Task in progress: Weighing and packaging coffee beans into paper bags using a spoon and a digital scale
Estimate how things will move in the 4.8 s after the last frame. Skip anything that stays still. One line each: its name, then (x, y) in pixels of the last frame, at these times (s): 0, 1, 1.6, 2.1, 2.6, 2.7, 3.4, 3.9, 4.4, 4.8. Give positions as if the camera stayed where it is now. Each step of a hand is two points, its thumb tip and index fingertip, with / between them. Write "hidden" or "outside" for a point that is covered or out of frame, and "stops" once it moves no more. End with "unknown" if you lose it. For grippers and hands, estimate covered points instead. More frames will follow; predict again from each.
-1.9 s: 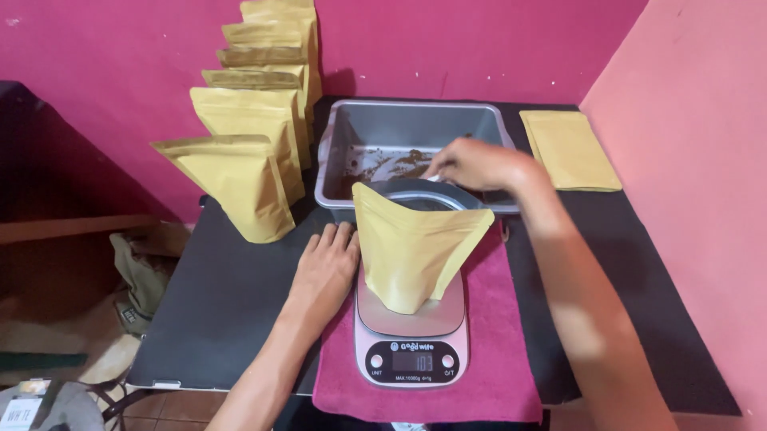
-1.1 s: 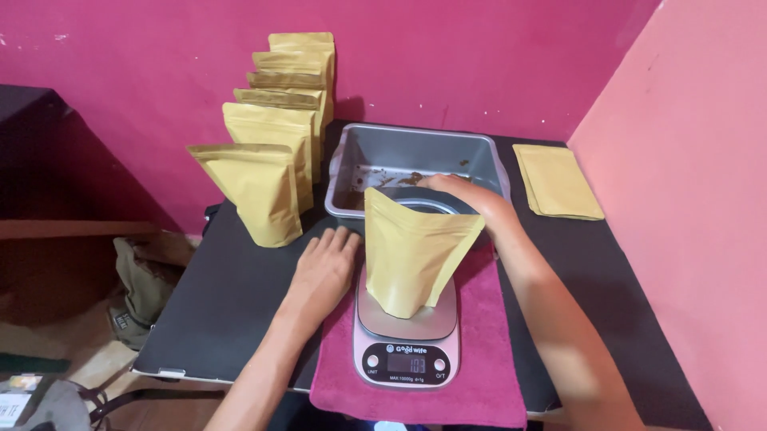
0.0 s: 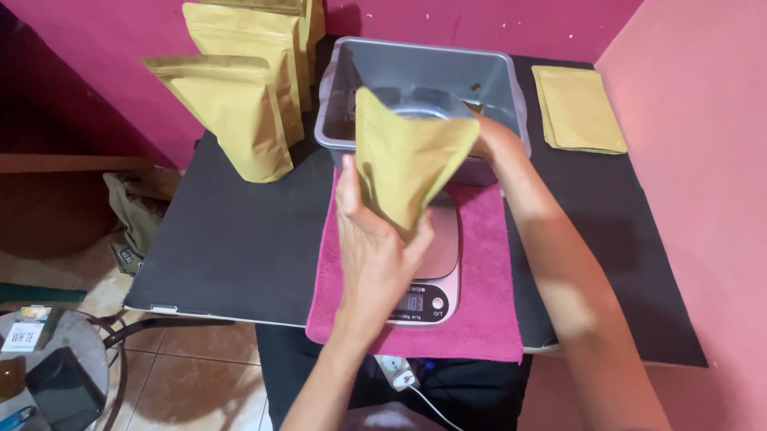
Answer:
yellow paper pouch: (405, 162) (354, 167) (340, 165) (345, 156) stops
white plastic spoon: hidden (447, 91) (450, 83) (460, 75) (455, 69) (456, 69) (454, 71) (449, 77) stops
left hand: (421, 209)/(345, 166) (371, 208)/(318, 124) (344, 194)/(306, 118) (346, 187)/(323, 109) (347, 186)/(326, 124) (347, 186)/(327, 125) (348, 183)/(329, 115) stops
right hand: (411, 137)/(399, 138) (479, 78)/(465, 78) (481, 72)/(470, 70) (498, 60)/(484, 57) (492, 54)/(479, 53) (492, 55)/(479, 53) (492, 59)/(479, 59) (483, 59)/(472, 57) stops

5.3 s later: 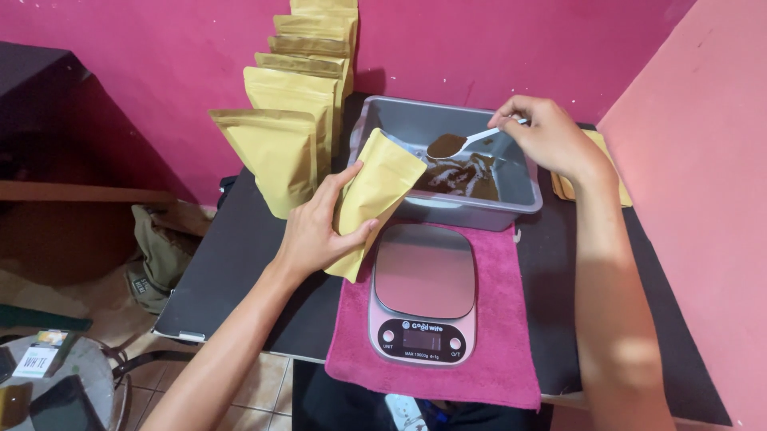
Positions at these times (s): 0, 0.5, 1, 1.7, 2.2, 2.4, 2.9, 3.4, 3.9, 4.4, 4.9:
white plastic spoon: (472, 139) (474, 138) (482, 133) (479, 126) (470, 124) (457, 129) (420, 150) (483, 139) (434, 175) (480, 120) (429, 133)
left hand: (376, 224)/(362, 163) (376, 226)/(362, 166) (374, 226)/(360, 166) (376, 226)/(360, 165) (375, 225)/(358, 168) (375, 224)/(356, 167) (373, 227)/(346, 163) (373, 226)/(345, 164) (376, 228)/(351, 162) (373, 227)/(349, 169) (374, 227)/(349, 169)
right hand: (501, 124)/(492, 123) (507, 126)/(494, 122) (516, 121)/(503, 119) (507, 115)/(499, 113) (497, 108)/(496, 114) (486, 111)/(484, 118) (452, 134)/(435, 142) (521, 121)/(505, 131) (450, 167)/(442, 172) (526, 103)/(505, 113) (469, 117)/(458, 124)

